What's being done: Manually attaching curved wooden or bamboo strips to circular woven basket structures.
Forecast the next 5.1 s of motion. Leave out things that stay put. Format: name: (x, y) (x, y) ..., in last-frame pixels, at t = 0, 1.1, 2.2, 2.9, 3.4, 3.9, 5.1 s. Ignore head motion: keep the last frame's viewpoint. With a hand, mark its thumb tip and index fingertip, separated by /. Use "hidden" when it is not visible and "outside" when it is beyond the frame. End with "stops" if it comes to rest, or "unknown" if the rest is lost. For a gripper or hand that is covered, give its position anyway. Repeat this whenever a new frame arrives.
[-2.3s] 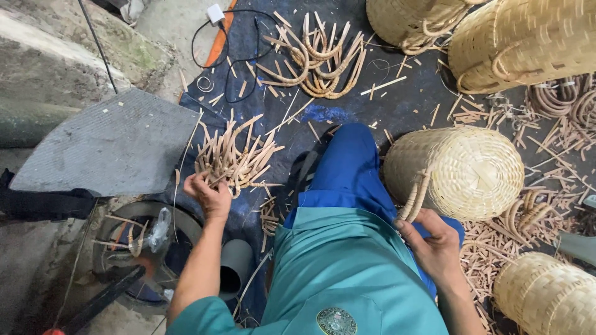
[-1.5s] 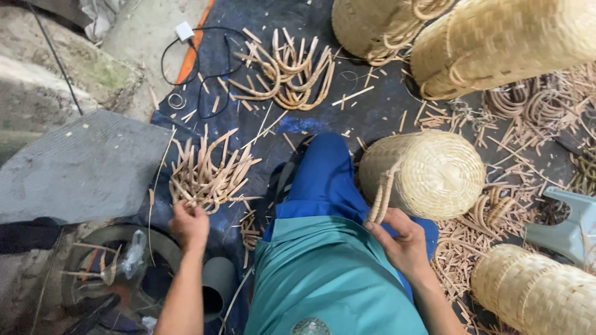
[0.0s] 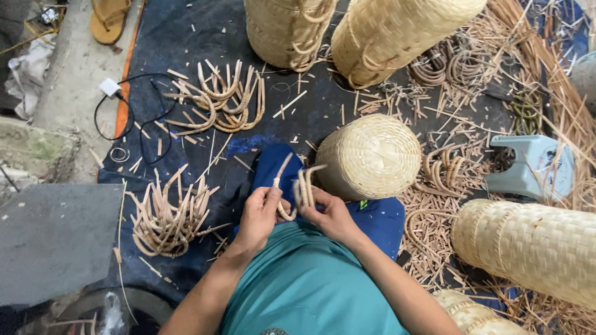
pair of pale curved rattan handles: (304, 189) (318, 183) (321, 184) (340, 163) (386, 154) (378, 165) (378, 165)
single curved rattan handle: (279, 194) (299, 176) (310, 176) (298, 174) (306, 181) (316, 177) (303, 178)
left hand: (277, 189)/(283, 196) (303, 199)/(298, 176) (312, 200)/(310, 174) (303, 196)/(301, 171) (308, 199)/(307, 178) (319, 197)/(320, 177) (308, 203)/(305, 187)
right hand: (302, 209)/(299, 200) (312, 219)/(312, 206) (317, 221)/(317, 203) (345, 200)/(346, 193) (383, 184)/(390, 175) (349, 213)/(353, 202) (306, 221)/(303, 206)

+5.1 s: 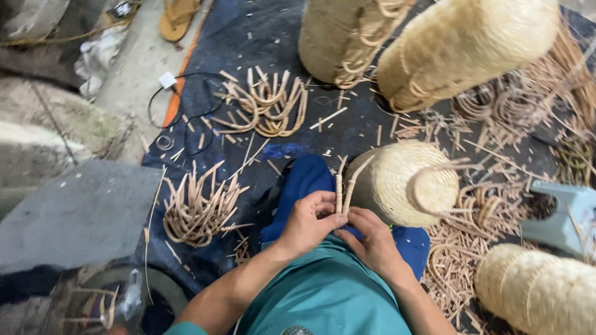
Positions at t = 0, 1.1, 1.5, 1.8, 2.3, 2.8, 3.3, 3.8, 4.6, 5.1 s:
single curved rattan handle: (342, 191) (238, 114) hidden hidden hidden hidden hidden hidden hidden hidden
bunch of wrapped rattan handles: hidden hidden hidden hidden (188, 237) (135, 244) (293, 196) (324, 214) (344, 209) (345, 210)
left hand: (344, 217)/(343, 200) (250, 115)/(244, 117) (177, 202)/(173, 203) (188, 234)/(182, 238) (190, 231)/(191, 234) (155, 244)/(141, 250) (289, 226)/(285, 215) (324, 229)/(322, 210) (345, 228)/(345, 207) (347, 233)/(348, 212)
right hand: (339, 234)/(338, 219) (389, 263)/(389, 262) (394, 249)/(394, 248) (383, 248)/(384, 246) (380, 245)/(381, 243) (370, 236)/(370, 233) (288, 228)/(294, 210) (355, 249)/(360, 233) (351, 249)/(352, 236) (349, 256)/(348, 237)

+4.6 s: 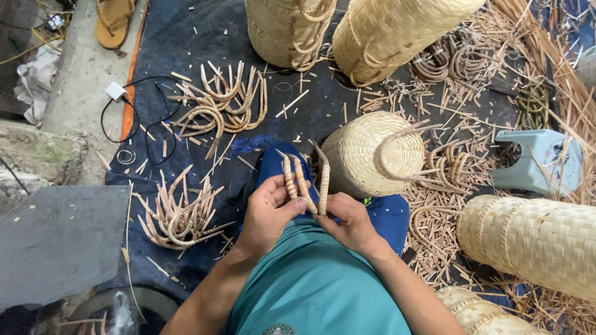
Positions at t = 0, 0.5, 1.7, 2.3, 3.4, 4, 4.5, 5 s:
pair of pale curved rattan handles: (381, 155) (381, 155) (381, 155) (387, 157) (328, 184) (326, 181) (327, 187) (329, 186)
bunch of wrapped rattan handles: (302, 181) (302, 181) (291, 186) (284, 178) (306, 182) (302, 182) (306, 185) (309, 187)
left hand: (303, 199)/(301, 178) (306, 203)/(305, 183) (297, 204)/(294, 187) (292, 198)/(286, 181) (316, 202)/(312, 180) (317, 200)/(310, 181) (316, 203)/(313, 182) (314, 208)/(314, 183)
right hand: (316, 218)/(314, 205) (314, 225)/(311, 207) (303, 221)/(299, 209) (393, 177)/(394, 170) (325, 217)/(324, 202) (321, 221)/(321, 204) (318, 225)/(315, 210) (319, 223)/(316, 208)

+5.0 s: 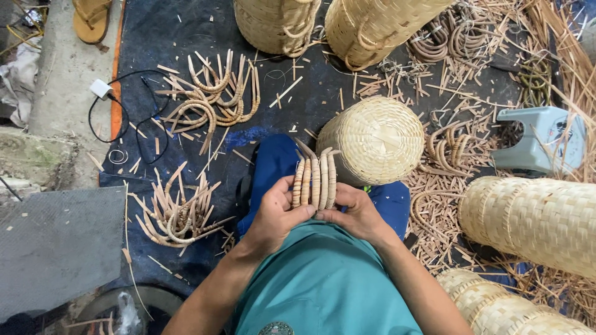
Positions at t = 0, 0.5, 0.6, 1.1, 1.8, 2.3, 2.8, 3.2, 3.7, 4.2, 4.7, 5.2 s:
pair of pale curved rattan handles: (328, 180) (324, 180) (324, 180) (343, 178) (324, 172) (327, 166) (335, 172) (363, 190) (403, 188) (351, 197) (357, 189) (354, 194)
bunch of wrapped rattan handles: (306, 181) (305, 181) (305, 181) (211, 158) (172, 102) (193, 113) stops
striped curved rattan handle: hidden hidden hidden hidden hidden (155, 98) (317, 168) (343, 179) (327, 173) (329, 197) (332, 186) (334, 185)
left hand: (312, 204)/(311, 178) (312, 203)/(309, 175) (313, 203)/(310, 176) (233, 173)/(218, 160) (188, 112)/(176, 107) (181, 110)/(165, 104) (322, 190)/(322, 166) (350, 212)/(348, 184) (308, 183)/(316, 168) (326, 195)/(325, 164) (330, 204)/(329, 184) (338, 208)/(334, 181)
right hand: (318, 218)/(314, 203) (316, 216)/(313, 205) (316, 216)/(313, 205) (332, 209)/(332, 201) (317, 208)/(320, 198) (318, 201)/(321, 191) (321, 211)/(322, 198) (342, 225)/(343, 209) (369, 220)/(371, 212) (335, 229)/(334, 219) (336, 222)/(337, 210) (334, 230)/(333, 213)

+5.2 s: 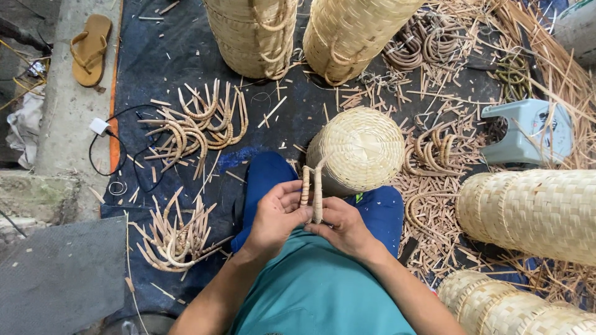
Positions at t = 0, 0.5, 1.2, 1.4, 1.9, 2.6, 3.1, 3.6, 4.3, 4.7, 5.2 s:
pair of pale curved rattan handles: (318, 194) (322, 192) (313, 183) (306, 189) (311, 186) (316, 194) (306, 188) (313, 184) (304, 184) (312, 188) (298, 182)
striped curved rattan handle: (305, 188) (296, 187) (289, 186) (295, 190) (298, 189) (297, 194) (294, 191) (300, 187) (287, 190) (281, 196) (273, 187)
left hand: (310, 209)/(306, 185) (299, 204)/(298, 186) (296, 200)/(289, 182) (303, 204)/(295, 184) (304, 206)/(300, 186) (309, 214)/(301, 190) (306, 209)/(299, 190) (306, 210)/(305, 188) (300, 203)/(293, 188) (295, 215)/(294, 196) (291, 203)/(283, 191)
right hand: (308, 231)/(305, 214) (314, 221)/(314, 204) (316, 214)/(322, 196) (308, 226)/(306, 205) (308, 222)/(305, 206) (307, 228)/(303, 211) (305, 230)/(302, 215) (310, 217)/(308, 202) (311, 215)/(308, 199) (319, 204)/(319, 198) (303, 214)/(300, 197)

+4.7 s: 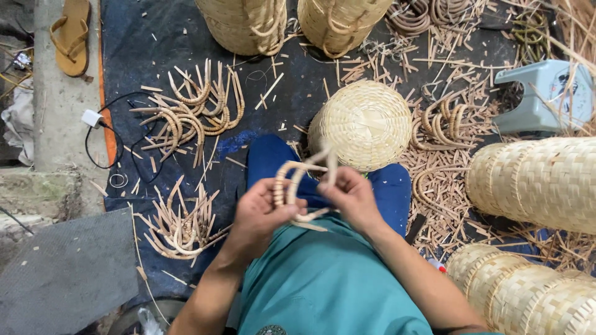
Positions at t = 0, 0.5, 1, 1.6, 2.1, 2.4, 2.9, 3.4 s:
pair of pale curved rattan handles: (312, 177) (296, 171) (318, 168) (308, 176) (309, 172) (308, 175) (305, 172) (315, 175)
striped curved rattan handle: (279, 187) (271, 178) (279, 172) (294, 178) (294, 177) (297, 178) (294, 176) (302, 176)
left hand: (295, 207)/(292, 186) (290, 194)/(282, 181) (294, 196)/(297, 188) (307, 201)/(302, 186) (305, 200)/(303, 189) (306, 203)/(304, 190) (311, 198)/(306, 187) (311, 204)/(308, 191)
right hand: (320, 193)/(320, 186) (303, 204)/(300, 187) (314, 199)/(314, 189) (308, 207)/(305, 190) (312, 206)/(309, 183) (309, 211)/(300, 192) (310, 214)/(302, 189) (310, 210)/(305, 194)

